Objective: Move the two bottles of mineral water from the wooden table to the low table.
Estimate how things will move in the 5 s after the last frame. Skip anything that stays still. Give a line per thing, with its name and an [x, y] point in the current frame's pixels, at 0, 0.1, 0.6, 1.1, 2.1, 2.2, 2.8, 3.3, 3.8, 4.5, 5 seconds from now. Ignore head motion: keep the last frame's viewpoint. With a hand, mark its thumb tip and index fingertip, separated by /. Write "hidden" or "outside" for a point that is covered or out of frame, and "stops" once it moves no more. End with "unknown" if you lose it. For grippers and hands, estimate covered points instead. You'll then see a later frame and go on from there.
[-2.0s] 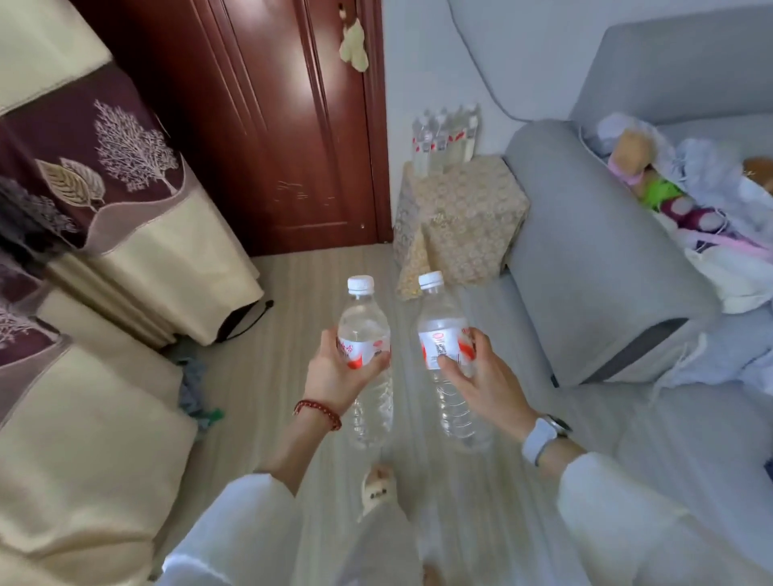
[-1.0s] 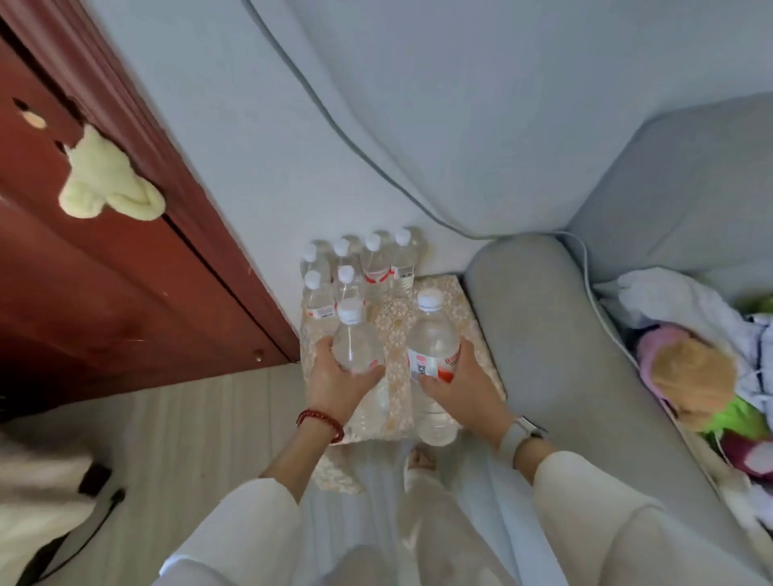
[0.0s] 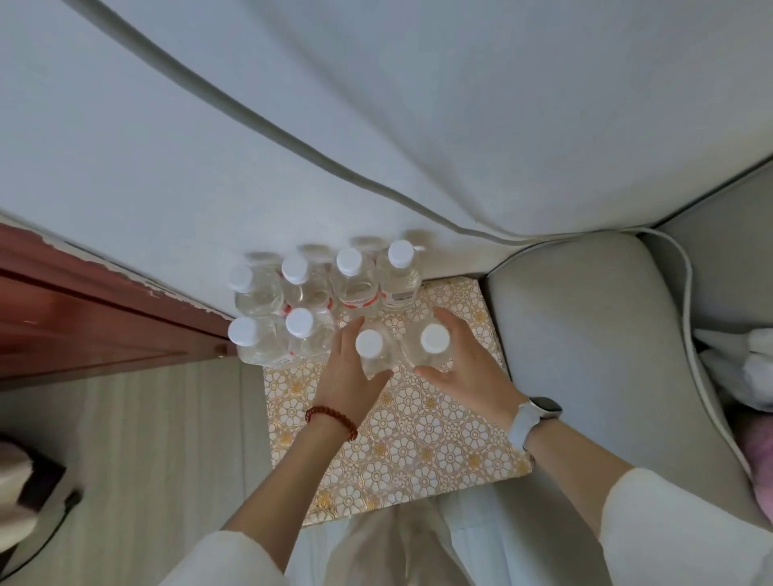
white-capped water bottle with red and white label: [373, 347] [374, 344] [376, 328] [370, 323] [364, 317] stops
white-capped water bottle with red and white label: [426, 341] [424, 338] [412, 325] [407, 314] stops
left hand: [393, 366]/[362, 311] [385, 359]/[366, 306] [369, 354]/[368, 315] [360, 343]/[367, 307] [78, 466]/[43, 412] outside unknown
right hand: [412, 364]/[431, 304] [414, 354]/[418, 300] [407, 328]/[414, 300] [400, 316]/[410, 292] [161, 448]/[165, 417] [19, 571]/[40, 520] unknown

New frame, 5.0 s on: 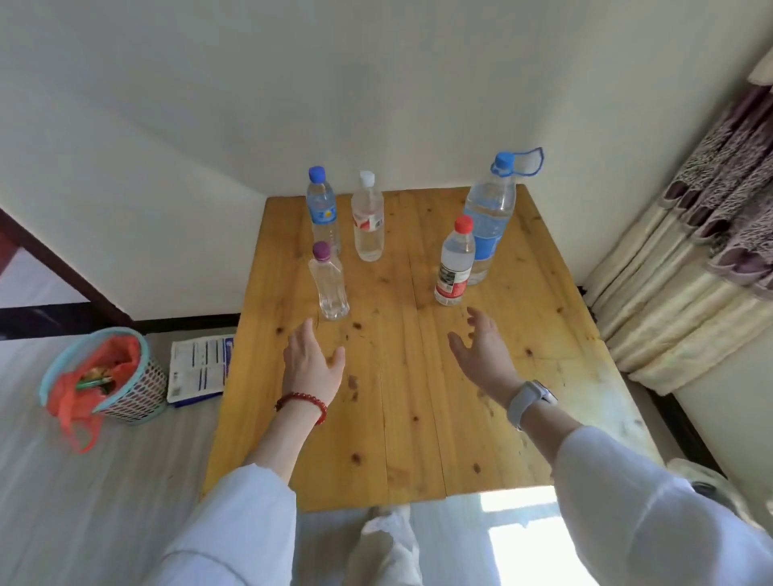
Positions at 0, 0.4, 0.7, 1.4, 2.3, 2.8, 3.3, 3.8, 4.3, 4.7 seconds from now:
purple-capped clear bottle: [329, 282] [328, 276] [335, 275] [483, 341] hidden hidden hidden hidden hidden hidden
red-capped water bottle: [455, 262] [459, 259] [457, 263] [553, 380] hidden hidden hidden hidden hidden hidden
left hand: [340, 346]/[307, 315] [342, 284]/[310, 264] [347, 282]/[326, 265] [509, 345]/[484, 336] unknown
right hand: [450, 334]/[469, 307] [436, 268]/[471, 261] [436, 269]/[466, 264] [542, 384]/[582, 379] unknown

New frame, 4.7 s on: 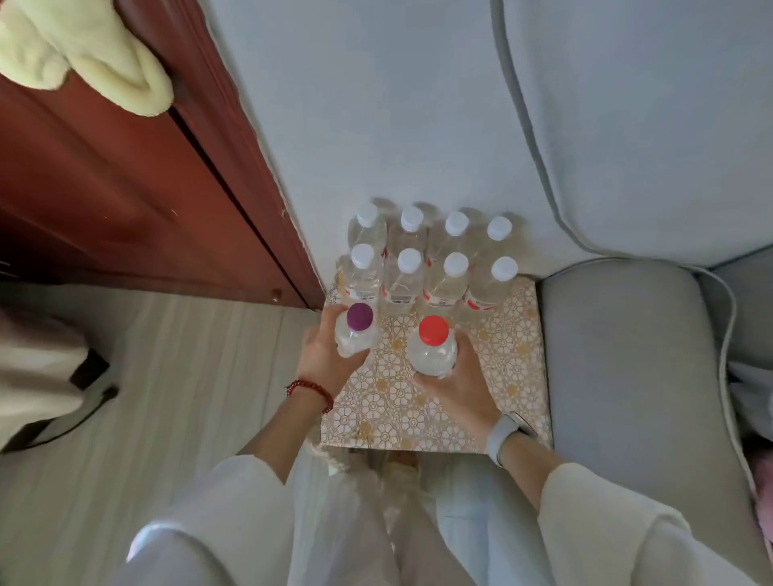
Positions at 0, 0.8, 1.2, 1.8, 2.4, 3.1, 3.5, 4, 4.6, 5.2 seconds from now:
purple-capped clear bottle: [356, 331] [355, 326] [364, 315] stops
red-capped water bottle: [432, 346] [403, 327] [404, 317] stops
left hand: [368, 348]/[347, 309] [361, 343]/[355, 303] [364, 332]/[356, 297] [298, 371]/[283, 344] unknown
right hand: [412, 377]/[432, 344] [382, 342]/[409, 303] [385, 332]/[413, 297] [369, 368]/[373, 364] unknown

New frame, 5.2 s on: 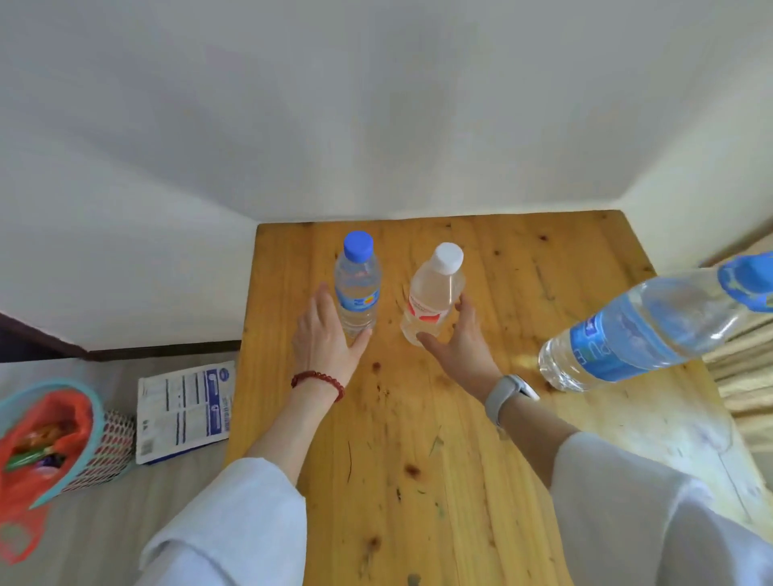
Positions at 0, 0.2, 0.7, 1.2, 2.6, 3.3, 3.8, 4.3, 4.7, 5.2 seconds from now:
small blue-capped water bottle: [358, 285] [357, 282] [396, 350] outside hidden hidden hidden hidden hidden hidden
white-capped water bottle with red and white label: [432, 295] [432, 293] [466, 356] outside hidden hidden hidden hidden hidden hidden
left hand: [369, 323]/[321, 279] [374, 309]/[341, 269] [413, 383]/[382, 331] outside unknown
right hand: [419, 331]/[456, 287] [415, 319]/[447, 287] [453, 379]/[477, 346] outside unknown

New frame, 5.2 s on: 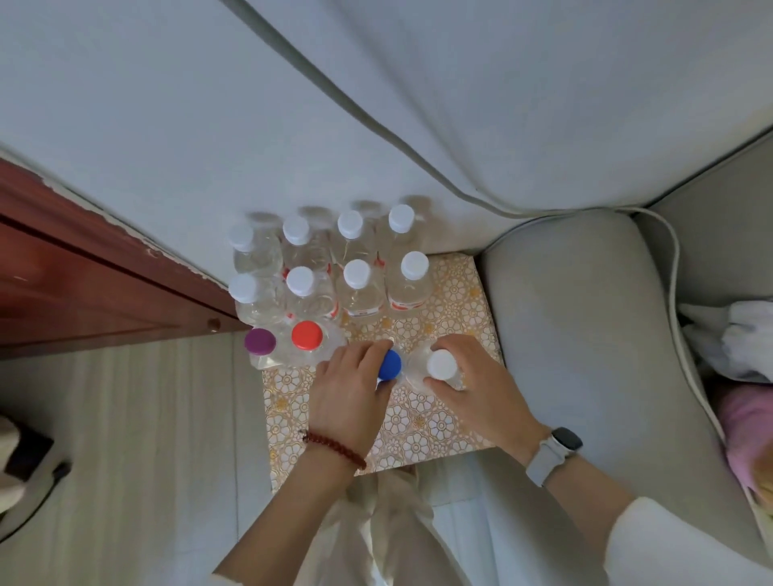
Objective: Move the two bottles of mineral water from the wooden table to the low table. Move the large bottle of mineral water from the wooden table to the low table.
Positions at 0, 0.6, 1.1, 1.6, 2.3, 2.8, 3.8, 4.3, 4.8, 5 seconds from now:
small blue-capped water bottle: [385, 365] [373, 331] [372, 330] [358, 351] stops
white-capped water bottle with red and white label: [434, 367] [419, 329] [415, 325] hidden hidden hidden hidden hidden hidden hidden
left hand: [389, 385]/[387, 346] [372, 342]/[368, 309] [371, 348]/[364, 312] [247, 338]/[219, 292] unknown
right hand: [425, 375]/[432, 346] [417, 339]/[410, 311] [417, 336]/[412, 292] [316, 306]/[310, 284] unknown

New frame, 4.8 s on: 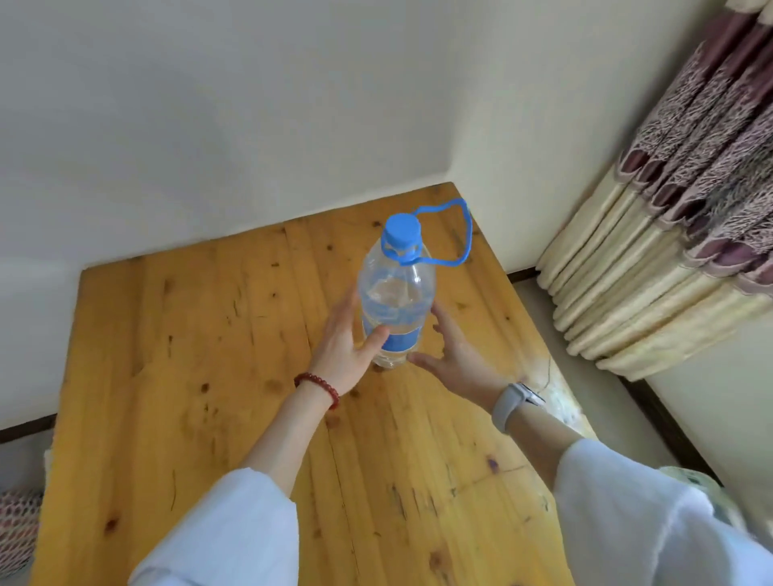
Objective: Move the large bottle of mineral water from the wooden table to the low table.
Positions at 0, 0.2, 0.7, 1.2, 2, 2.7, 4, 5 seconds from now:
large water bottle with blue handle: [396, 294] [399, 278] [421, 379] outside hidden hidden hidden hidden
left hand: [394, 318]/[367, 276] [393, 294]/[373, 260] [420, 368]/[417, 351] outside unknown
right hand: [404, 353]/[423, 296] [393, 330]/[414, 285] [428, 403]/[431, 378] outside unknown

